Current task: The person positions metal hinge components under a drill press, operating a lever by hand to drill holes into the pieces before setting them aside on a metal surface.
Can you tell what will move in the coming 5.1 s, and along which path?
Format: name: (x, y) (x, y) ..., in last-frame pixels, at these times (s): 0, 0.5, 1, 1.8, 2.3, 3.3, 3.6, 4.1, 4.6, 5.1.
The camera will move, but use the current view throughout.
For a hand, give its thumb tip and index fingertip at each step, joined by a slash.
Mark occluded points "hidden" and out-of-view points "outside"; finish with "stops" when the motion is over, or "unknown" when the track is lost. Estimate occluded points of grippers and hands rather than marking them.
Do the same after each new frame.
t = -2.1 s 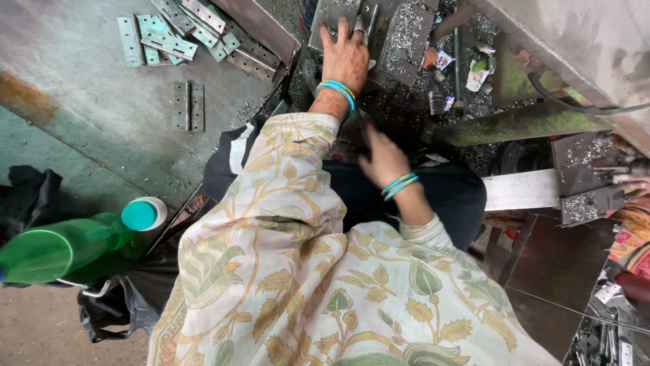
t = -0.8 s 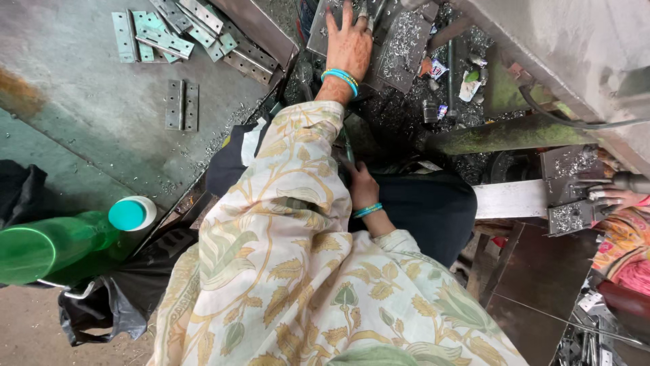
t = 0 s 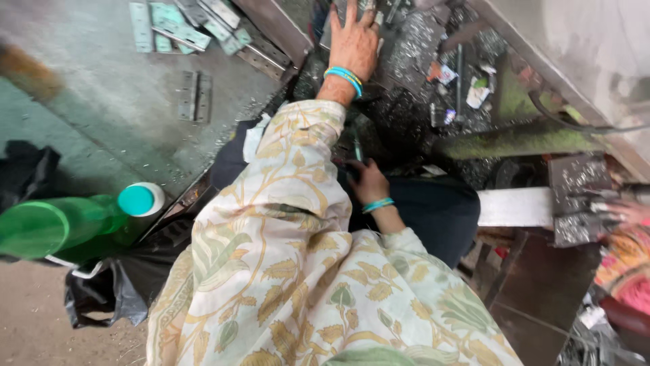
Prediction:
metal lever with black handle: (357, 150) (354, 140) (356, 136) (364, 137) (365, 133) (362, 133) (351, 150) (351, 150) (356, 142) (364, 134)
steel hinge: (195, 97) (192, 93) (208, 102) (369, 53) (380, 59) (379, 27) (378, 33) (379, 25) stops
left hand: (374, 35)/(375, 20) (202, 98)/(185, 83) (210, 115)/(180, 92) (350, 33)/outside (362, 83)/(359, 74) (371, 53)/(368, 47) (372, 55)/(369, 47) (367, 48)/(367, 40) (371, 41)/(371, 35) (373, 41)/(370, 36)
right hand: (349, 177)/(350, 162) (352, 158)/(354, 146) (353, 157)/(355, 143) (358, 160)/(363, 144) (353, 162)/(360, 146) (355, 164)/(360, 147) (342, 179)/(342, 163) (340, 178)/(342, 161) (349, 171)/(355, 159) (356, 160)/(362, 148)

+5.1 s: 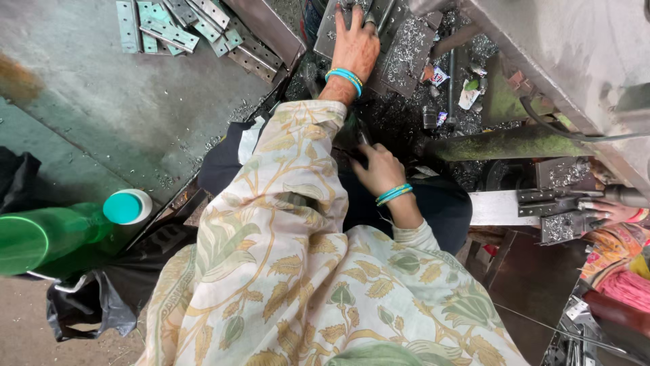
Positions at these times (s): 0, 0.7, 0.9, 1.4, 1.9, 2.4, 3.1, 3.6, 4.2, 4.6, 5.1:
metal lever with black handle: (362, 136) (359, 143) (353, 158) (365, 146) (363, 148) (369, 156) (369, 156) (365, 146) (361, 145) (356, 153) (350, 160)
steel hinge: (379, 26) (372, 39) (376, 39) (375, 50) (363, 73) (374, 69) (368, 56) (373, 53) (368, 51) (367, 48) (369, 45)
left hand: (370, 43)/(366, 38) (367, 51)/(366, 39) (369, 47)/(369, 36) (363, 59)/(365, 47) (346, 93)/(348, 82) (362, 77)/(363, 68) (360, 73)/(361, 61) (362, 75)/(364, 61) (358, 78)/(355, 68) (355, 75)/(355, 61) (358, 68)/(359, 51)
right hand: (354, 162)/(360, 150) (349, 171)/(356, 156) (341, 189)/(341, 169) (350, 173)/(357, 155) (349, 173)/(354, 158) (390, 121)/(407, 100) (364, 103)/(369, 78) (355, 178)/(362, 155) (352, 174)/(356, 160) (348, 182)/(347, 166) (338, 185)/(340, 171)

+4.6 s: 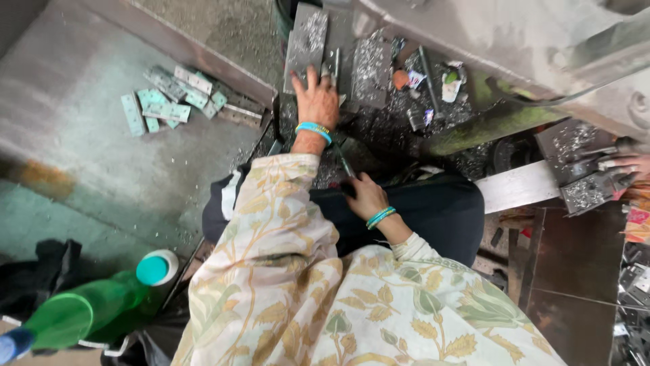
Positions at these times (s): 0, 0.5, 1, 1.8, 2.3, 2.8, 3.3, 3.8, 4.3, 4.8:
metal lever with black handle: (347, 168) (345, 176) (345, 172) (347, 175) (346, 182) (348, 170) (348, 162) (350, 154) stops
steel hinge: (336, 73) (337, 71) (336, 62) (341, 61) (344, 56) (339, 60) (304, 58) hidden hidden hidden
steel hinge: hidden hidden hidden hidden (240, 117) (240, 117) (240, 117) (247, 110) (226, 151) (205, 169)
left hand: (331, 99)/(329, 87) (332, 93)/(330, 78) (331, 85)/(329, 72) (338, 88)/(336, 84) (336, 81)/(335, 74) (343, 80)/(335, 69) (306, 67)/(298, 58) (251, 125)/(256, 111) (231, 151)/(229, 142) (207, 181)/(186, 157)
right hand: (347, 196)/(344, 181) (341, 201)/(340, 187) (344, 199)/(344, 185) (344, 202)/(345, 190) (342, 206)/(342, 192) (350, 196)/(351, 181) (349, 186)/(350, 171) (350, 180)/(349, 164) stops

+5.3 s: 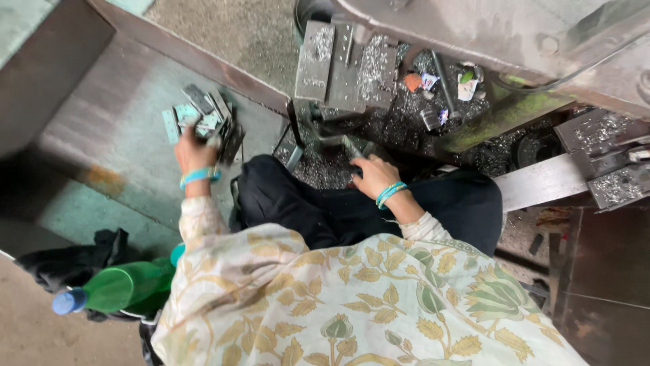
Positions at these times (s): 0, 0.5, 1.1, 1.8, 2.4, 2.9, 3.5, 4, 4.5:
metal lever with black handle: (353, 153) (356, 157) (357, 156) (360, 170) (363, 162) (364, 153) (366, 154) (363, 146) (363, 161)
steel hinge: (225, 140) (346, 88) (343, 82) (345, 81) (348, 68) (351, 65) (351, 68) (350, 56) (348, 53)
left hand: (213, 139)/(200, 119) (337, 99)/(332, 86) (337, 109)/(335, 102) (342, 99)/(339, 94) (347, 89)/(345, 80) (348, 89)/(347, 81) (347, 88)/(347, 80) (348, 80)/(346, 77) (350, 78)/(346, 72)
right hand: (353, 176)/(352, 161) (354, 178)/(356, 165) (356, 179)/(357, 164) (357, 198)/(356, 183) (363, 187)/(364, 173) (364, 180)/(365, 164) (366, 178)/(368, 166) (365, 171)/(366, 158) (362, 185)/(363, 172)

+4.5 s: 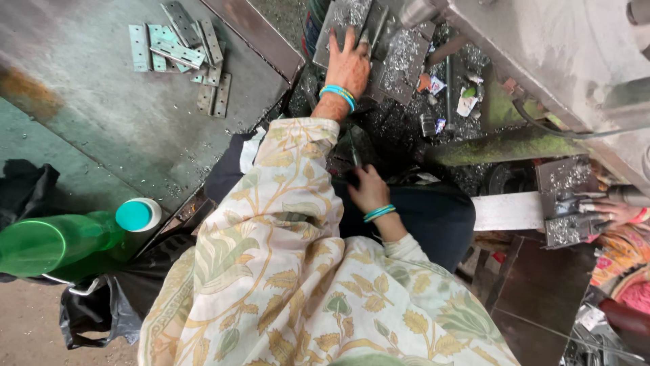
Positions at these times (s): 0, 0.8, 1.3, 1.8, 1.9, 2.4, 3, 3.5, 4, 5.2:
steel hinge: (375, 37) (372, 42) (360, 77) (366, 79) (369, 75) (368, 77) (367, 62) (368, 57) (371, 52) (372, 44)
left hand: (366, 65)/(362, 56) (360, 67)/(362, 52) (347, 102)/(347, 87) (358, 88)/(358, 76) (363, 83)/(357, 74) (358, 78)/(353, 57) (355, 86)/(356, 73) (357, 87)/(355, 77) (360, 81)/(359, 71) (362, 69)/(361, 57)
right hand: (349, 183)/(354, 169) (353, 182)/(356, 167) (354, 172)/(357, 159) (375, 146)/(387, 119) (389, 124)/(404, 102) (376, 108)/(376, 94) (348, 191)/(351, 170) (359, 177)/(362, 161) stops

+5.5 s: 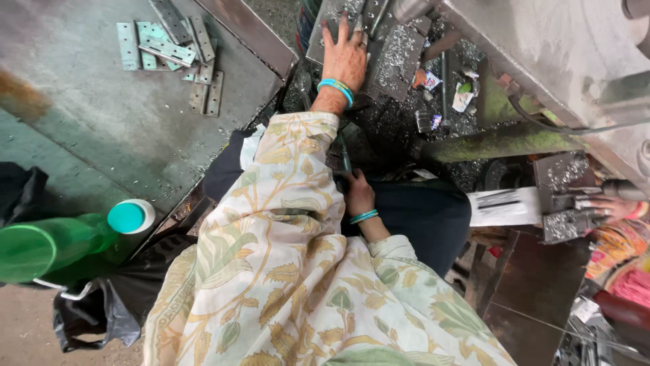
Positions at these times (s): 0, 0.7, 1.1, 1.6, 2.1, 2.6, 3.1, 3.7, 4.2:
metal lever with black handle: (346, 162) (343, 141) (346, 140) (352, 135) (357, 136) (355, 135) (356, 134) (359, 144) (356, 154)
steel hinge: (206, 94) (207, 102) (223, 111) (231, 106) (338, 50) (370, 60) (370, 43) (367, 48) (372, 43)
left hand: (370, 55)/(364, 36) (207, 113)/(202, 105) (219, 129)/(214, 108) (226, 113)/(204, 93) (316, 50)/(317, 0) (354, 81)/(350, 70) (357, 77)/(351, 70) (359, 68)/(357, 61) (357, 59)/(356, 51)
right hand: (344, 186)/(342, 173) (345, 164)/(347, 150) (347, 164)/(349, 148) (351, 160)/(354, 145) (355, 162)/(359, 146) (351, 163)/(357, 145) (350, 166)/(354, 146) (354, 170)/(358, 154) (349, 179)/(354, 164)

